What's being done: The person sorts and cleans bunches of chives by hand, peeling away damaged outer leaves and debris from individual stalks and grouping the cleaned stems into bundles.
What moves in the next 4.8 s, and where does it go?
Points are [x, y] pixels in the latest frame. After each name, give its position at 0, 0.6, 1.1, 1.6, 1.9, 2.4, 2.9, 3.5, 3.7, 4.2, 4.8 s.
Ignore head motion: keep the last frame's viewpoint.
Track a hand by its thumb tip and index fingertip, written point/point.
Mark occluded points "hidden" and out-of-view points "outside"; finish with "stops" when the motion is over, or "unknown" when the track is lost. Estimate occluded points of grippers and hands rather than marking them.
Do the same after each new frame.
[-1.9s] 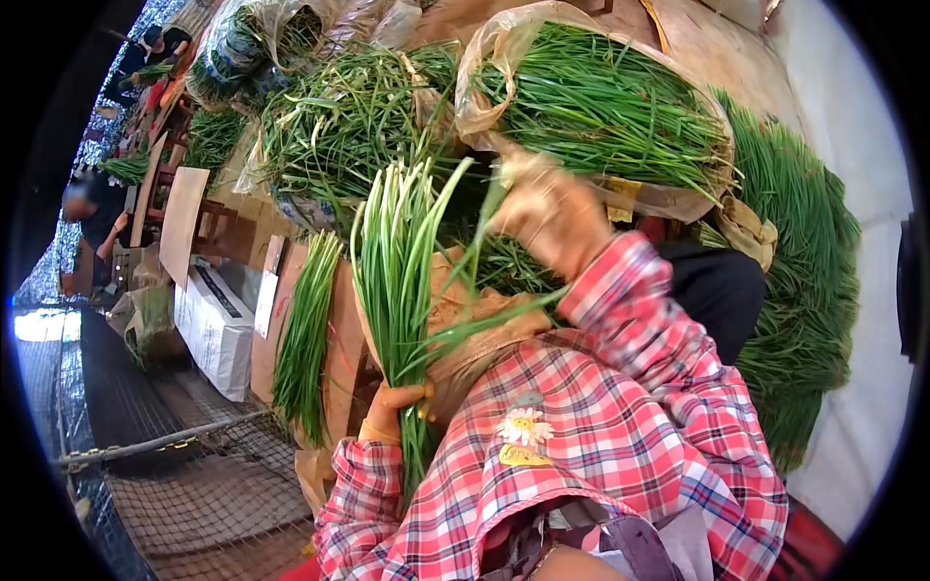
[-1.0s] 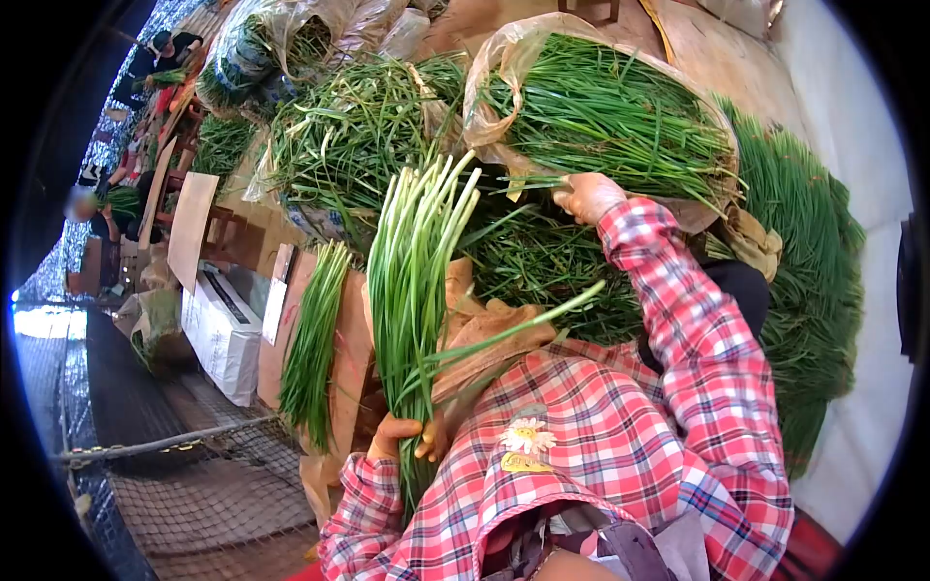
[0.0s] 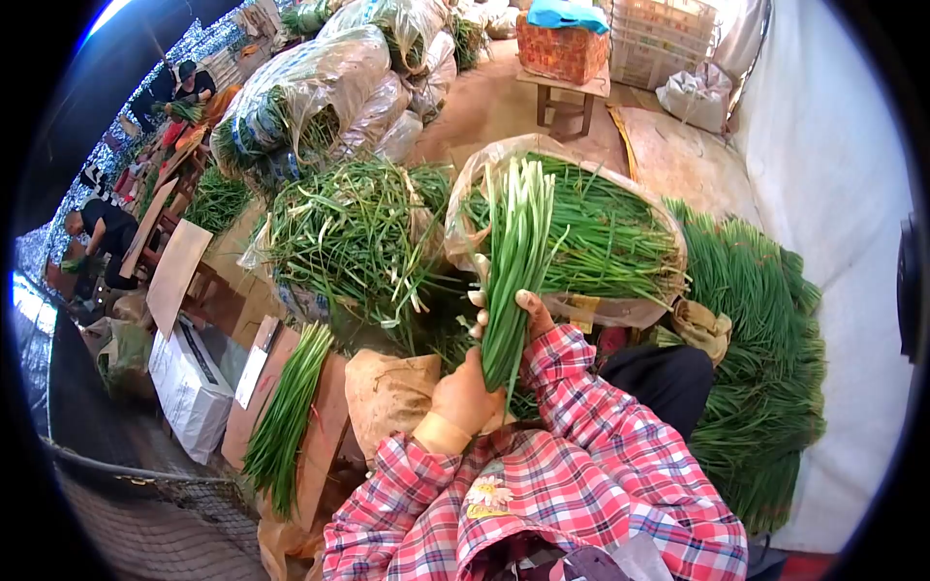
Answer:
bunch of cleaned chives: [513, 276] [471, 317] [452, 368] [354, 219] [464, 212] [474, 307] [284, 289] [125, 414] [175, 446] [281, 439] [290, 389]
left hand: [501, 385]/[474, 348] [381, 312]/[425, 274] [379, 301]/[400, 260] [299, 171]/[286, 146] [427, 140]/[398, 92] [436, 217]/[448, 176] [121, 311]/[120, 299] [52, 361]/[46, 356] [193, 354]/[185, 348] [302, 363]/[291, 347] [299, 402]/[273, 368]
right hand: [523, 292]/[482, 274] [503, 351]/[470, 340] [467, 392]/[443, 380] [538, 269]/[548, 213] [434, 230]/[460, 144] [460, 308]/[420, 297] [561, 343]/[555, 325] [538, 339]/[531, 333] [533, 351]/[527, 346] [546, 356]/[546, 355] [508, 357]/[505, 352]

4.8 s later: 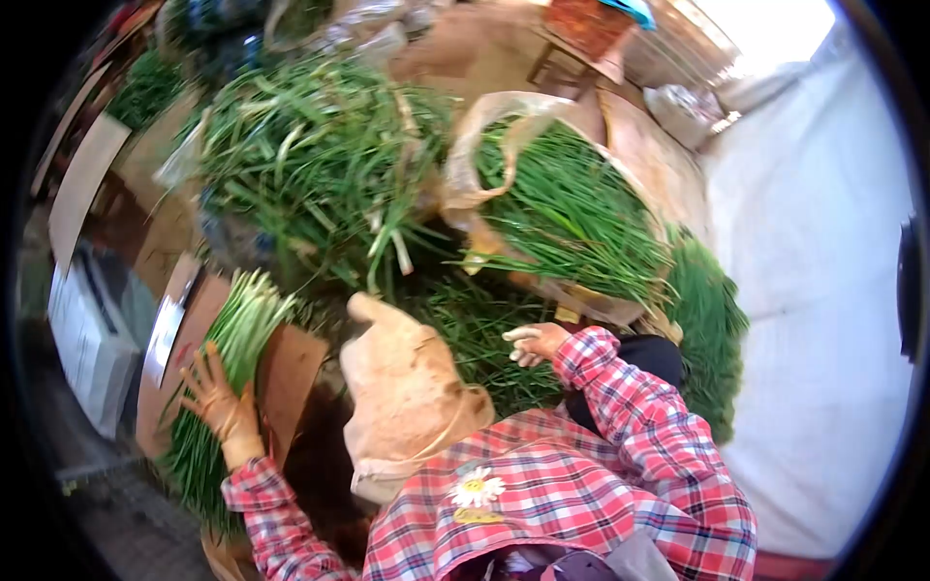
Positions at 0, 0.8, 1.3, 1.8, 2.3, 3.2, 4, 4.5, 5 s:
bunch of cleaned chives: [225, 370] [206, 394] stops
bunch of leafy chives: hidden [592, 210] [595, 206] [610, 201] [606, 204] [649, 212] [646, 226] [719, 216] [799, 200]
left hand: [240, 389]/[203, 344] [502, 333]/[503, 308] [625, 302]/[636, 270] [607, 292]/[611, 268] [633, 287]/[639, 263] [631, 256]/[628, 238] [647, 242]/[643, 224] [609, 251]/[609, 232] [609, 244]/[604, 224]
right hand: [516, 343]/[506, 335] [636, 269]/[644, 218] [641, 259]/[641, 217] [649, 249]/[653, 216] [638, 257]/[646, 208] [666, 256]/[659, 249] [645, 263]/[646, 250] [714, 253]/[713, 247] [793, 229]/[781, 214]

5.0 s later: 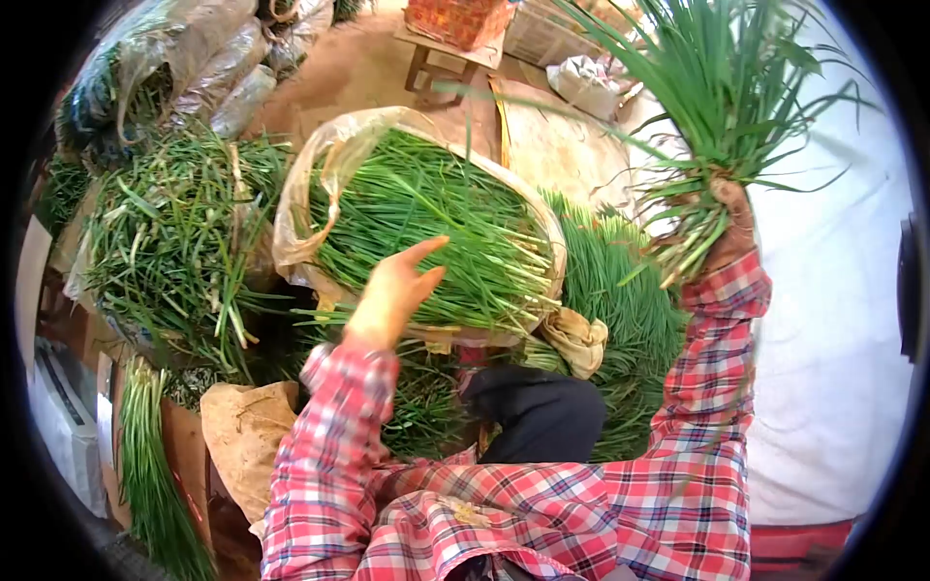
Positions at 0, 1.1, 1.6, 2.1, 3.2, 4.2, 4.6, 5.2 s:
bunch of leafy chives: [715, 131] [231, 412] [148, 431] hidden [264, 452] [232, 452] [231, 464] [253, 453]
left hand: [438, 273]/[434, 246] [162, 398]/[181, 350] [113, 402]/[112, 376] unknown
right hand: [717, 183]/[695, 164] [392, 449]/[343, 384] [367, 314]/[340, 309] [382, 447]/[376, 423] [294, 446]/[266, 411] [289, 423]/[297, 400] [403, 289]/[389, 299] [326, 322]/[303, 305]

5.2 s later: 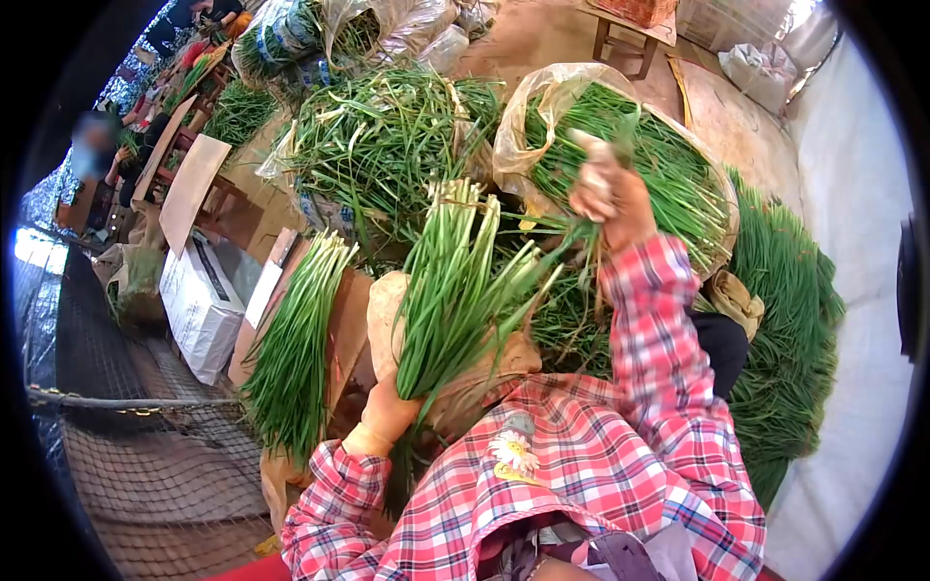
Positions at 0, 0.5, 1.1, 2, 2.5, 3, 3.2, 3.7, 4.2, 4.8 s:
bunch of leafy chives: [446, 305] [467, 325] [455, 366] [458, 379] [441, 357] [431, 345] [439, 337] [432, 356] [427, 366] [424, 347]
left hand: [431, 391]/[417, 368] [419, 400]/[410, 369] [381, 407]/[397, 369] [385, 440]/[385, 407] [409, 446]/[410, 421] [417, 436]/[418, 420] [421, 435]/[422, 425] [411, 453]/[416, 440] [405, 454]/[408, 444] [427, 435]/[427, 423]
right hand: [583, 167]/[556, 165] [583, 166]/[571, 170] [541, 287]/[529, 272] [568, 318]/[562, 320] [530, 273]/[518, 212] [584, 185]/[578, 182] [533, 240]/[528, 197] [503, 333]/[474, 281] [497, 302]/[484, 290] [502, 278]/[508, 265]

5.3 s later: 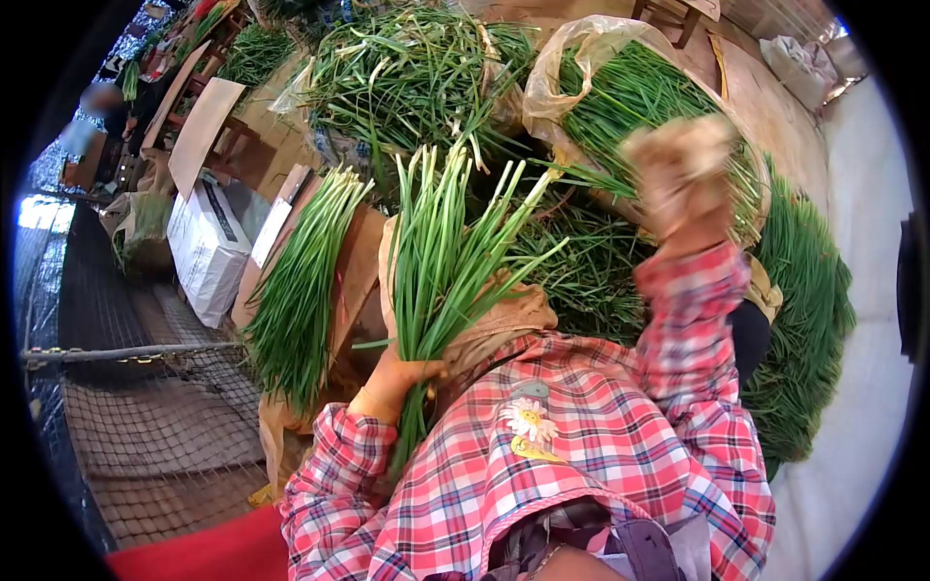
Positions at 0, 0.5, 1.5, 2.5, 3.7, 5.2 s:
bunch of leafy chives: [439, 283] [443, 275] [448, 281] [472, 289] [433, 281] [446, 314]
left hand: [441, 367]/[443, 351] [449, 368]/[446, 348] [448, 361]/[446, 343] [432, 371]/[422, 337] [347, 339]/[369, 285] [373, 377]/[384, 318]
right hand: [715, 158]/[696, 157] [493, 272]/[497, 266] [804, 72]/[801, 64] [599, 145]/[594, 141] [604, 204]/[612, 204] [619, 217]/[622, 207]

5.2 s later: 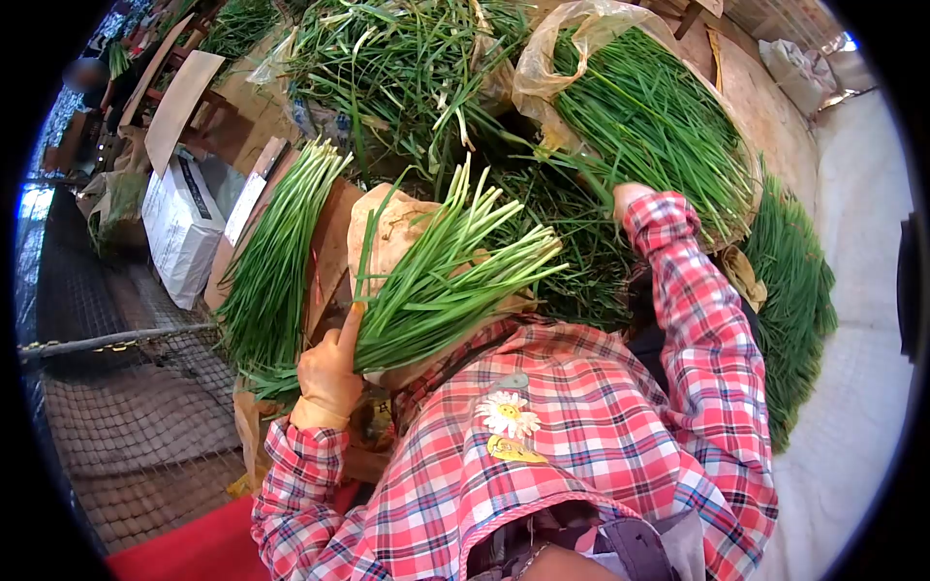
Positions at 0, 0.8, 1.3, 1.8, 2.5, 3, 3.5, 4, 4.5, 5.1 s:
bunch of leafy chives: [424, 298] [452, 354] [417, 285] [406, 277] [413, 275] [416, 272] [433, 278] [427, 274] [446, 278] [465, 275]
left hand: [348, 364]/[359, 302] [349, 383]/[382, 321] [391, 388]/[397, 370] [395, 380]/[401, 367] [419, 373]/[425, 353] [426, 373]/[431, 343] [424, 374]/[433, 349] [430, 368]/[437, 335] [444, 386]/[446, 344] [442, 391]/[443, 349]
right hand: [609, 203]/[611, 192] [482, 286]/[486, 288] [642, 158]/[627, 148] [520, 214]/[538, 196] [535, 202]/[546, 183] [522, 212]/[509, 216] [619, 125]/[613, 106] [582, 275]/[545, 266] [490, 183]/[495, 176] [521, 158]/[520, 167]

